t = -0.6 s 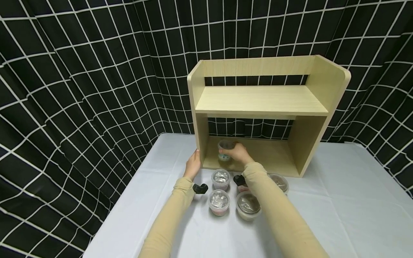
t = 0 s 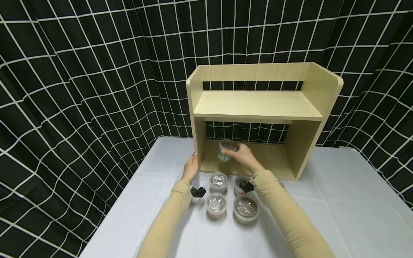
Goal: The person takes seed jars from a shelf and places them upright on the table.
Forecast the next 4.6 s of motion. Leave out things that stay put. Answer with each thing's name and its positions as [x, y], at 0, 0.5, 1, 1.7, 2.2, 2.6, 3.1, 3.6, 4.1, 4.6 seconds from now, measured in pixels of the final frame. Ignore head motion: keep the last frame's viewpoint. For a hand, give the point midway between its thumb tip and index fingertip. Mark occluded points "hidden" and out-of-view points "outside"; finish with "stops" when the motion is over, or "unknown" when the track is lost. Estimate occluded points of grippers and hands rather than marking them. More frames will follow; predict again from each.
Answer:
clear plastic seed jar with teal label: [226, 150] [234, 153] [242, 159] [250, 172] [257, 179] [265, 188] [271, 195] [275, 207] [277, 211] [277, 211]
right hand: [229, 148] [238, 150] [247, 156] [256, 169] [263, 176] [271, 184] [279, 193] [283, 203] [283, 208] [283, 209]

